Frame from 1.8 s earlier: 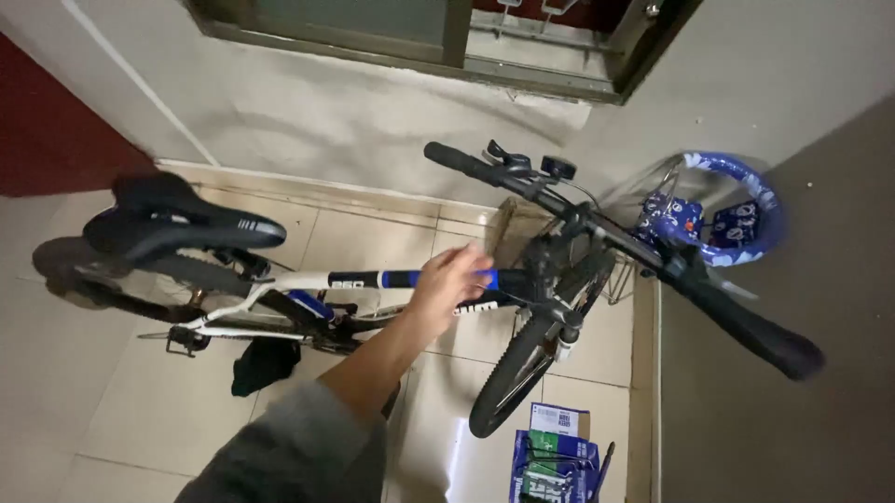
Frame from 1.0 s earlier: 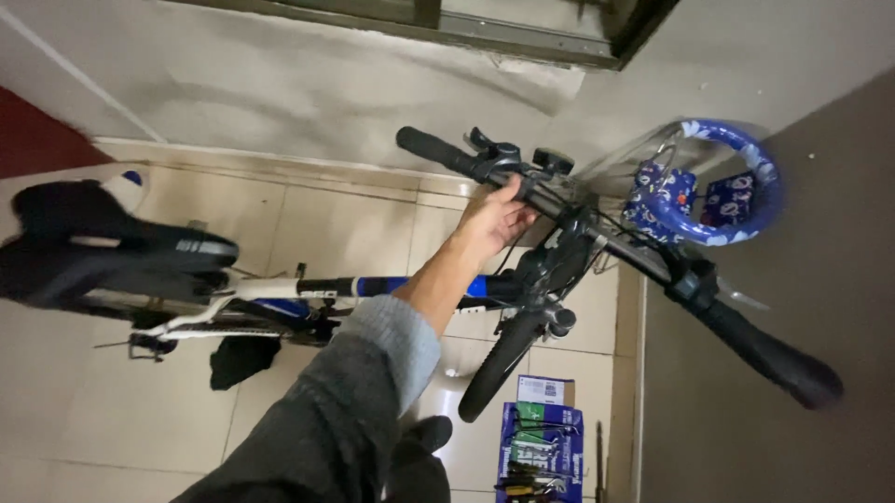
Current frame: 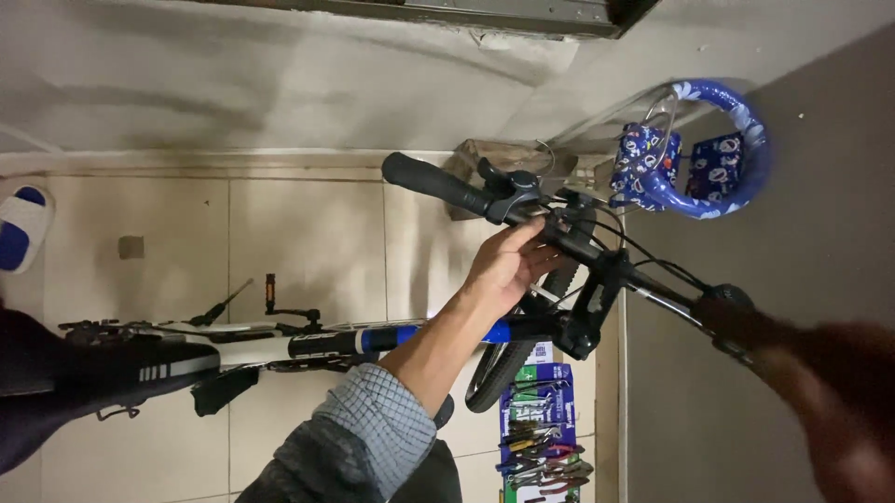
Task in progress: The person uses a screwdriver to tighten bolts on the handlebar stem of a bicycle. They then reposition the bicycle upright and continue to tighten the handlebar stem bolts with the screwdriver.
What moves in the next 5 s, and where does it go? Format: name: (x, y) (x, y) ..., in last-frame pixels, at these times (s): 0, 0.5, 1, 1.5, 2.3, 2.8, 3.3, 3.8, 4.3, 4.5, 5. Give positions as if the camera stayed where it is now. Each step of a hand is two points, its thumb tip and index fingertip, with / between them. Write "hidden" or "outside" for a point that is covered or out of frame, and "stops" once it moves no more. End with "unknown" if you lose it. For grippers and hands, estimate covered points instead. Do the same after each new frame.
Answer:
blue, white and black bicycle: (362, 341) (359, 337) (357, 340) (354, 342) (359, 340) (352, 343) (353, 343) (364, 344) (377, 353) (380, 353) (384, 359)
long screwdriver with a brown handle: (727, 319) (660, 224) (631, 216) (605, 185) (598, 174) (582, 160) (598, 168) (619, 173) (647, 177) (647, 183) (689, 203)
right hand: (767, 335)/(799, 322) (694, 242)/(748, 200) (657, 241)/(671, 187) (604, 164)/(679, 151) (611, 173)/(625, 182) (585, 137)/(614, 95) (639, 164)/(633, 116) (628, 159)/(667, 86) (653, 137)/(649, 108) (656, 179)/(647, 105) (719, 164)/(732, 113)

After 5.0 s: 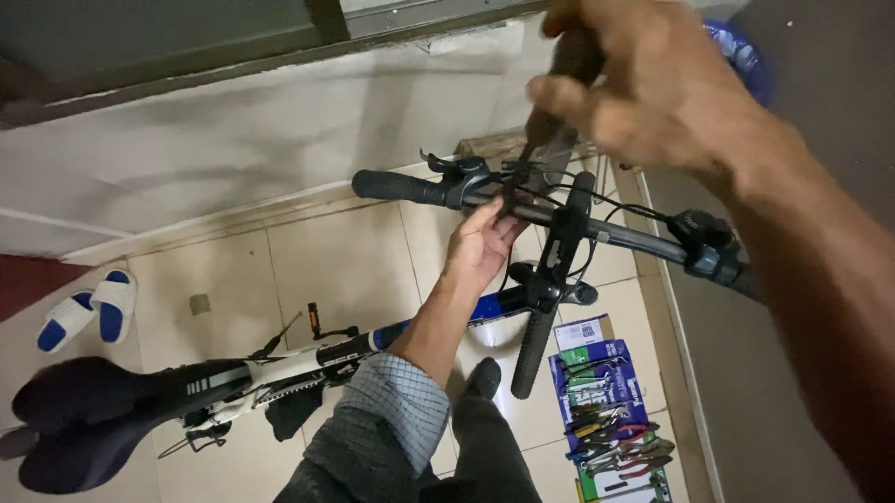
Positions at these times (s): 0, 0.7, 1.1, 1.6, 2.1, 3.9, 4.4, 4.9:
long screwdriver with a brown handle: (540, 130) hidden hidden hidden hidden (589, 141) (577, 148) (559, 157)
right hand: (543, 89)/(549, 42) (537, 186)/(536, 158) (522, 177)/(542, 168) (525, 173)/(554, 172) (529, 164)/(554, 176) (564, 171)/(566, 139) unknown

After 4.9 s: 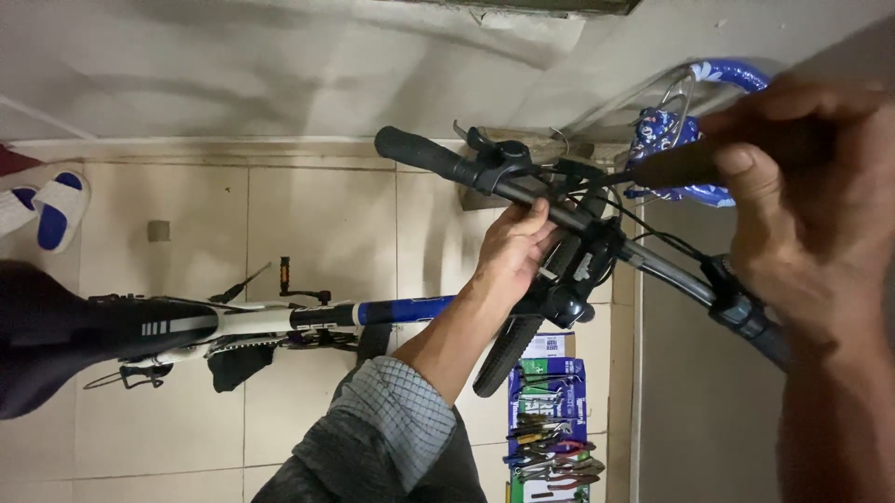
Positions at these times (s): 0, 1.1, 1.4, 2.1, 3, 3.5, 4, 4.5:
long screwdriver with a brown handle: (664, 169) (620, 180) (623, 146) (632, 156) (601, 220) (680, 213) (681, 200) (689, 203)
right hand: (724, 151)/(767, 113) (662, 187)/(649, 140) (662, 126)/(679, 74) (693, 155)/(696, 89) (673, 288)/(606, 262) (761, 240)/(785, 191) (764, 212)/(789, 170) (773, 216)/(801, 175)

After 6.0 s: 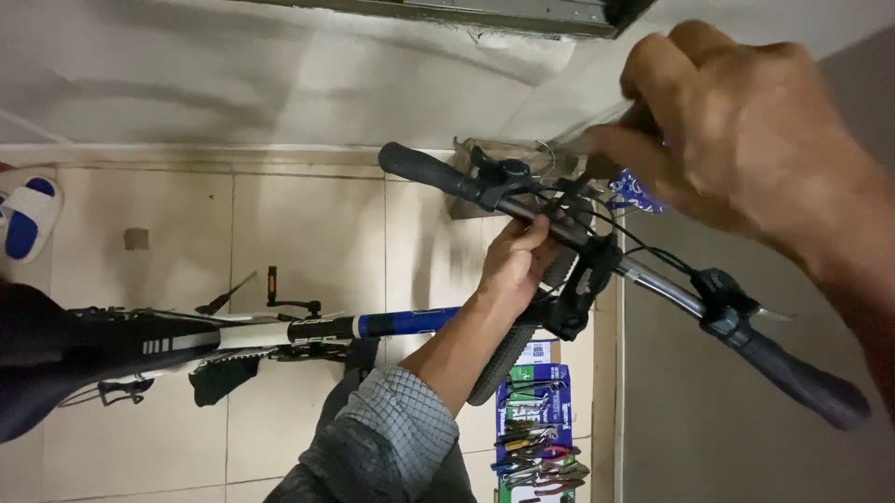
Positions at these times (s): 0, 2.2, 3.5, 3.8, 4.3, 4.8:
long screwdriver with a brown handle: (604, 162) (645, 166) (600, 163) (609, 174) (611, 183) (607, 185)
right hand: (585, 138)/(643, 84) (671, 163)/(705, 130) (702, 165)/(621, 126) (619, 178)/(661, 165) (608, 181)/(663, 171) (601, 174)/(699, 189)

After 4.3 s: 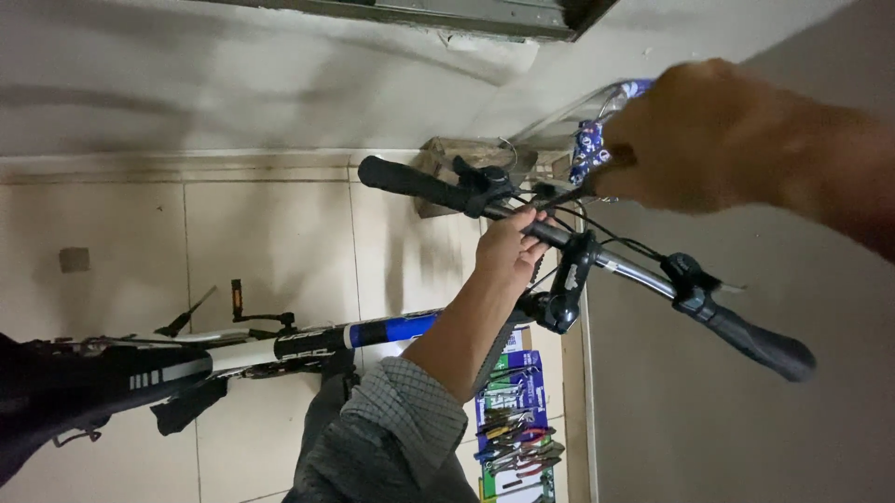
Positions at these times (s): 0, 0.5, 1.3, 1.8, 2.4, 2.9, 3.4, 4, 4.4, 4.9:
blue, white and black bicycle: (352, 335) (351, 336) (369, 345) (377, 332) (348, 323) (337, 333) (340, 339) (336, 331) (331, 333) (380, 331)
long screwdriver with a brown handle: (594, 184) (592, 187) (855, 287) (740, 305) (734, 305) (725, 303) (741, 307) (739, 301) (752, 304) (756, 304)
left hand: (532, 211)/(532, 210) (532, 212)/(533, 209) (536, 260)/(531, 257) (506, 275)/(500, 216) (478, 224)/(488, 168) (444, 214)/(443, 173) (450, 207)/(450, 184) (446, 210)/(461, 177) (453, 220)/(461, 154) (444, 288)/(423, 238)
right hand: (593, 184)/(639, 172) (587, 178)/(673, 188) (828, 347)/(845, 328) (735, 352)/(738, 318) (732, 359)/(729, 334) (716, 356)/(740, 356) (786, 348)/(774, 325) (737, 355)/(740, 316) (737, 354)/(743, 331) (747, 356)/(741, 335)

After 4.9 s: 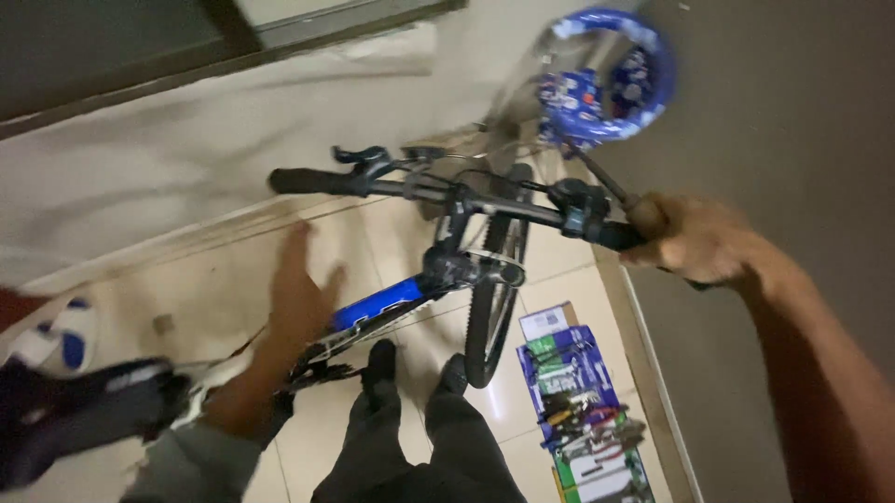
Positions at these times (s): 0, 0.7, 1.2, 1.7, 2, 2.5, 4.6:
blue, white and black bicycle: (333, 324) (315, 334) (315, 334) (315, 334) (294, 345) (290, 347) (238, 343)
long screwdriver with a brown handle: (628, 201) (480, 365) (410, 443) outside outside outside outside
left hand: (344, 269)/(310, 229) (293, 499)/outside outside outside outside outside outside
right hand: (625, 260)/(629, 240) (634, 250)/(673, 215) (393, 480)/(419, 469) outside outside outside outside

